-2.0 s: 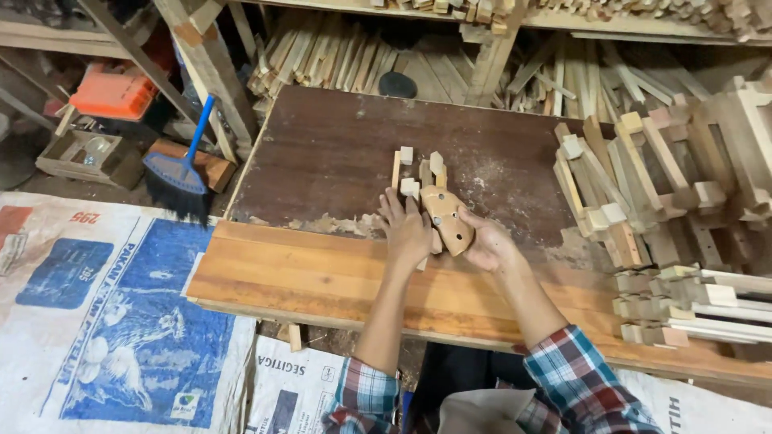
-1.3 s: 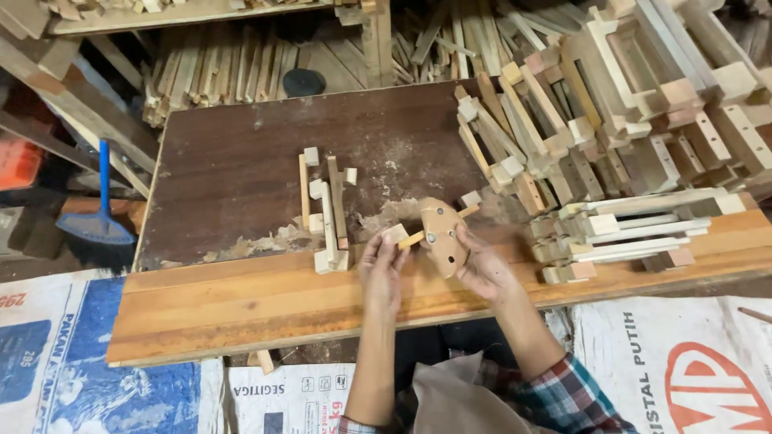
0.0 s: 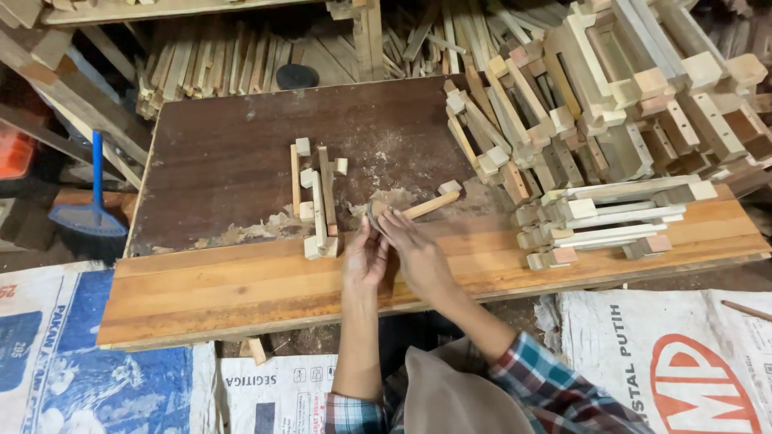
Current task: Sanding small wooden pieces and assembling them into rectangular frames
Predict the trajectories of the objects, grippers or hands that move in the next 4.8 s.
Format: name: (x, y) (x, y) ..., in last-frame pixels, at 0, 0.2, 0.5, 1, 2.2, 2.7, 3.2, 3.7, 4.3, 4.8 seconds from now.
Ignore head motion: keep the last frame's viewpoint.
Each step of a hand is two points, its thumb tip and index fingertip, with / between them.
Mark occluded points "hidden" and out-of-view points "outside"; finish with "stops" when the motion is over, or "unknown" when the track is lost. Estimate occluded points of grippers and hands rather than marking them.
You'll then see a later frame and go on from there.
brown sandpaper piece with holes: (379, 215) (448, 188) (426, 194) (449, 187) (447, 186) (405, 198) (449, 175) (429, 177) (400, 192) (388, 201)
orange wooden stick with end blocks: (422, 209) (411, 212) (411, 211) (411, 210) (411, 212) (423, 203) (412, 205) (405, 204) (427, 191) (421, 198)
right hand: (390, 240)/(380, 220) (445, 215)/(438, 195) (432, 214)/(420, 197) (455, 209)/(449, 192) (454, 207)/(449, 189) (412, 223)/(398, 201) (453, 199)/(449, 177) (436, 199)/(429, 182) (407, 220)/(397, 198) (401, 229)/(387, 210)

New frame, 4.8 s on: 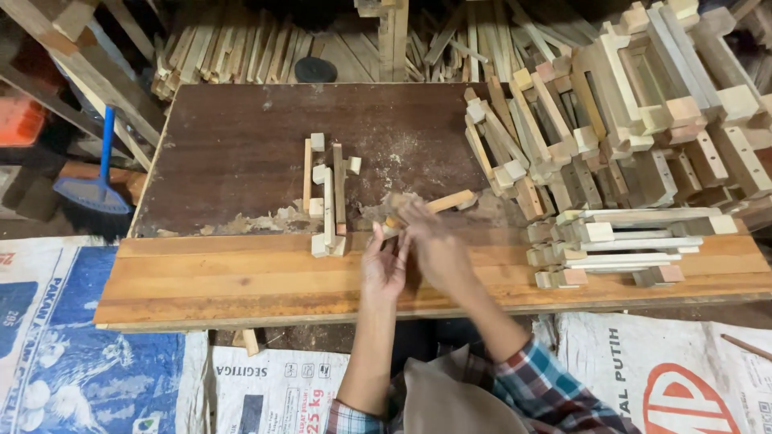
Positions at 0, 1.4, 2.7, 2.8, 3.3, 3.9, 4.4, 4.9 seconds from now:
brown sandpaper piece with holes: (402, 206) (455, 184) (409, 196) (418, 189) (403, 195) (408, 193) (433, 187) (442, 190)
left hand: (376, 222)/(381, 229) (382, 224)/(384, 232) (390, 223)/(393, 217) (395, 225)/(398, 217) (396, 221)/(397, 217) (397, 220)/(397, 215) (400, 225)/(400, 217) (400, 226)/(399, 222)
right hand: (412, 235)/(401, 215) (456, 206)/(446, 188) (417, 227)/(405, 219) (426, 214)/(418, 204) (412, 228)/(401, 211) (417, 222)/(408, 207) (434, 212)/(430, 199) (447, 212)/(441, 197)

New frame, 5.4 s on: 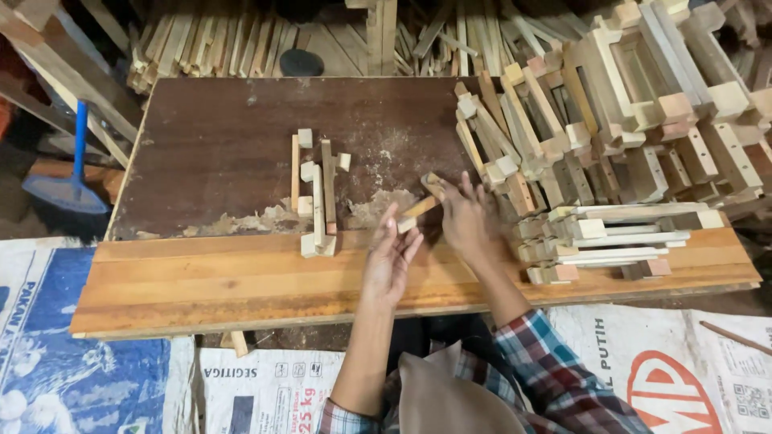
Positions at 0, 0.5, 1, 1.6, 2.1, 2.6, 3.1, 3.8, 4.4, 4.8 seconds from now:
brown sandpaper piece with holes: (434, 186) (407, 192) (434, 186) (433, 185) (409, 202) (413, 198) (433, 187) (437, 183) (401, 207) (423, 194)
left hand: (394, 221)/(395, 206) (391, 225)/(381, 216) (401, 232)/(391, 219) (402, 234)/(393, 222) (402, 235)/(390, 223) (400, 234)/(390, 223) (400, 239)/(390, 226) (399, 233)/(388, 226) (394, 226)/(386, 230) (392, 230)/(384, 230)
right hand: (442, 199)/(441, 184) (414, 215)/(404, 199) (415, 228)/(407, 212) (413, 235)/(404, 217) (418, 224)/(410, 214) (420, 224)/(412, 211) (436, 204)/(433, 199) (445, 200)/(438, 185) (411, 235)/(401, 217) (426, 223)/(418, 196)

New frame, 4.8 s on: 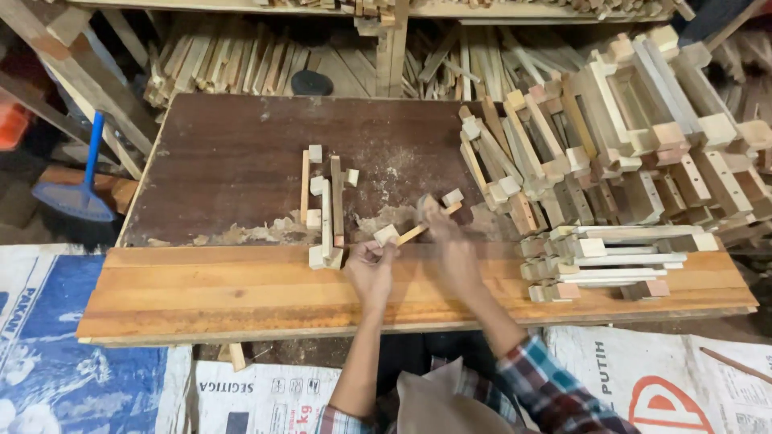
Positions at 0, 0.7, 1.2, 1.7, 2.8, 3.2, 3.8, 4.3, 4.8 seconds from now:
brown sandpaper piece with holes: (428, 209) (438, 200) (446, 190) (405, 214) (446, 181) (450, 183) (394, 213) (433, 189) (396, 216)
orange wooden stick with end blocks: (421, 229) (419, 229) (422, 225) (430, 213) (419, 215) (423, 215) (425, 209) (419, 215) (429, 213)
left hand: (397, 243)/(389, 243) (396, 243)/(391, 243) (393, 237)/(387, 228) (385, 229)/(389, 242) (389, 247)/(387, 234) (389, 249)/(386, 234) (395, 247)/(392, 247) stops
right hand: (430, 236)/(423, 211) (443, 226)/(437, 206) (456, 218)/(447, 206) (415, 241)/(406, 222) (449, 197)/(446, 186) (455, 199)/(449, 185) (401, 242)/(392, 230) (434, 209)/(428, 195) (402, 241)/(392, 229)

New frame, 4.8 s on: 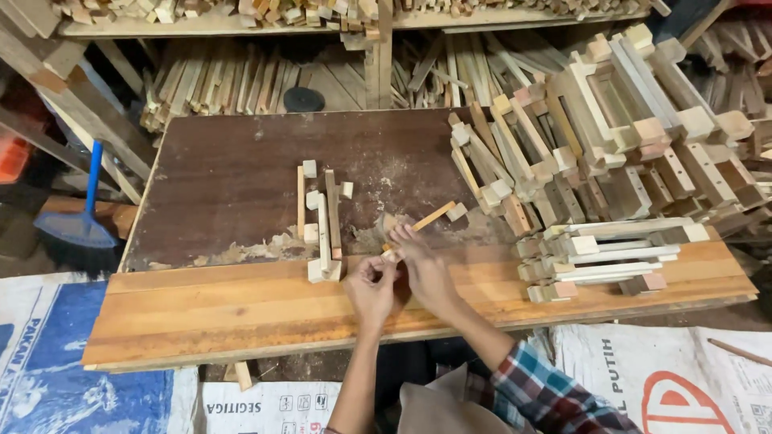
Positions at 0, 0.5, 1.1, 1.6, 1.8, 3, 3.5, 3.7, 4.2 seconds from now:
brown sandpaper piece with holes: (391, 227) (473, 219) (684, 222) (744, 162) (748, 161) (390, 253) (353, 268) (354, 267) (474, 230)
orange wooden stick with end blocks: (425, 222) (412, 226) (625, 111) (724, 63) (718, 75) stops
pale wooden stick with end blocks: (323, 231) (323, 231) (323, 231) (323, 231) (323, 231) (328, 224) (332, 222) (324, 217) (420, 240)
left hand: (395, 262)/(390, 260) (376, 263)/(374, 254) (554, 64)/(562, 68) outside/(690, 3) outside/(676, 12) (335, 269)/(319, 256) (341, 277)/(319, 258) (348, 274)/(328, 257) (387, 268)/(388, 251)
right hand: (399, 251)/(388, 240) (488, 212)/(478, 209) (730, 242)/(720, 210) outside outside (405, 240)/(393, 239) (368, 251)/(361, 252) (366, 247)/(356, 246) (484, 230)/(472, 220)

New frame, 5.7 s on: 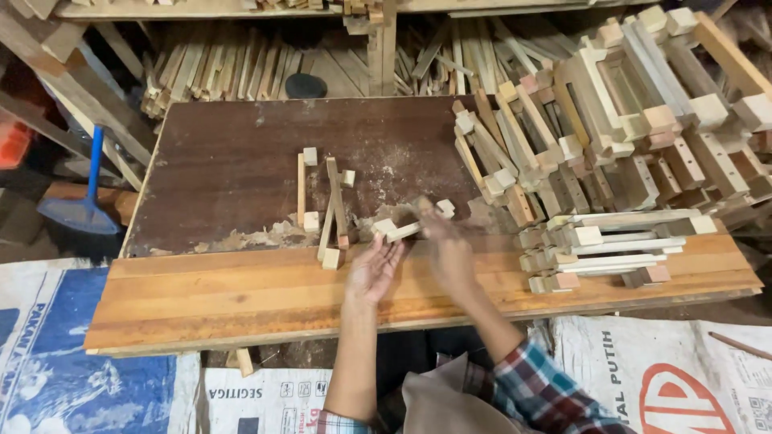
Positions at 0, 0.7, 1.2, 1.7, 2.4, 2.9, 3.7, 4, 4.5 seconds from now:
brown sandpaper piece with holes: (423, 209) (416, 212) (448, 198) (407, 199) (436, 187) (385, 210) (388, 211) (421, 194) (388, 211)
pale wooden stick with end blocks: (411, 228) (412, 227) (419, 217) (421, 211) (411, 211) (422, 207) (423, 209) (414, 212) (421, 210)
left hand: (380, 237)/(383, 237) (381, 234)/(387, 234) (381, 229)/(394, 228) (378, 224)/(397, 225) stops
right hand: (425, 231)/(419, 212) (413, 235)/(406, 218) (456, 221)/(452, 206) (413, 229)/(407, 205) (438, 206)/(435, 189) (393, 235)/(386, 216) (403, 231)/(398, 211) (423, 217)/(415, 202) (395, 241)/(390, 220)

